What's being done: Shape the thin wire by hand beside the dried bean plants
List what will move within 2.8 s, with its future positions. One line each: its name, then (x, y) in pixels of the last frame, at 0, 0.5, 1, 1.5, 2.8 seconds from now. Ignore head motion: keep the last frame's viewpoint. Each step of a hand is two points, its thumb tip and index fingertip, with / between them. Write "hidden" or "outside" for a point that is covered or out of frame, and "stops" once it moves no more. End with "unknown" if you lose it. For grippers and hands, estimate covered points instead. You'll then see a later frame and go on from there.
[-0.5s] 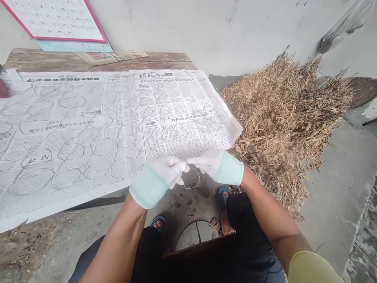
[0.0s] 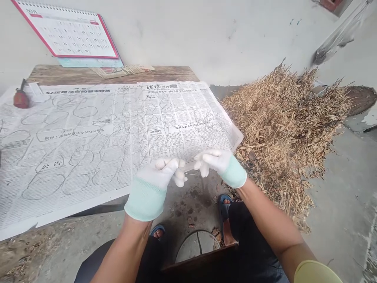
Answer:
right hand: (201, 155)/(195, 159) (190, 162)/(185, 161) (194, 159)/(188, 162) (192, 160)/(191, 171) (190, 158)/(189, 178)

